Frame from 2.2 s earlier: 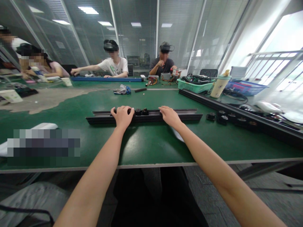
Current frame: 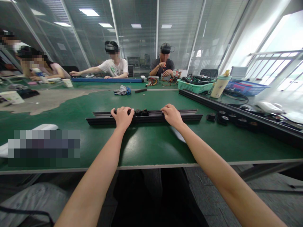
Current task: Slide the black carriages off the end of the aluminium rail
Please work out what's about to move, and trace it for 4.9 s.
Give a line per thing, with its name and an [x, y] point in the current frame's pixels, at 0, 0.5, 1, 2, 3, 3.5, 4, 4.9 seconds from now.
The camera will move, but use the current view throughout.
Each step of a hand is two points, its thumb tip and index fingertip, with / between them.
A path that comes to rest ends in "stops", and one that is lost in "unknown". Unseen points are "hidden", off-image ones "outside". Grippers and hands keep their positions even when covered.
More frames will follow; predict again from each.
right hand: [164, 111]/[159, 113] [164, 111]/[160, 112] [166, 111]/[161, 112] [167, 111]/[162, 112] [168, 111]/[163, 112] [167, 111]/[163, 112] [169, 111]/[164, 112] [170, 111]/[165, 112]

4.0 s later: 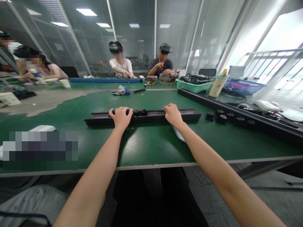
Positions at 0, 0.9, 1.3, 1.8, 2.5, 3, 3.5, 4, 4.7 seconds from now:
right hand: [167, 110]/[162, 112] [169, 111]/[164, 112] [170, 110]/[165, 109] [171, 110]/[165, 109] [172, 111]/[166, 110] stops

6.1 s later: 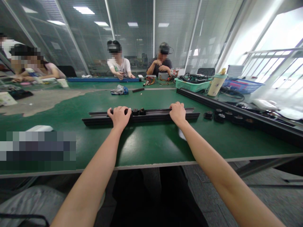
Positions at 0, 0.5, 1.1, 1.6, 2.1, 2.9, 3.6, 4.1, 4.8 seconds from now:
small black carriage: [173, 109] [174, 109] [176, 108] [177, 109] [178, 109] [179, 109] [180, 108] stops
right hand: [175, 110]/[170, 109] [176, 110]/[171, 109] [177, 109]/[174, 108] [178, 109]/[174, 109] [179, 109]/[175, 109] [181, 109]/[177, 108] [181, 108]/[177, 107] [181, 109]/[177, 108] [183, 109]/[180, 108]

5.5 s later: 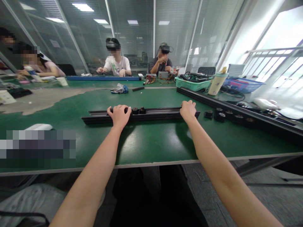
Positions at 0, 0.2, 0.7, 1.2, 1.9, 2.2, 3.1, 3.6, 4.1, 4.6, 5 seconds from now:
right hand: [185, 108]/[181, 106] [185, 108]/[182, 106] [187, 108]/[183, 107] [186, 108]/[185, 106] [186, 109]/[187, 105] stops

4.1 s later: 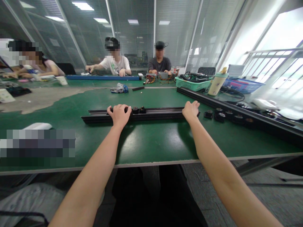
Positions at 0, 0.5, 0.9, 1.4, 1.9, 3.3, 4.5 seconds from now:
small black carriage: [188, 108] [189, 108] [190, 108] [191, 108] [193, 107] [195, 107] [196, 107]
right hand: [188, 109]/[187, 107] [189, 109]/[188, 106] [189, 108]/[188, 106] [189, 109]/[189, 107] [191, 108]/[190, 107] [194, 108]/[193, 107] [194, 108]/[195, 105]

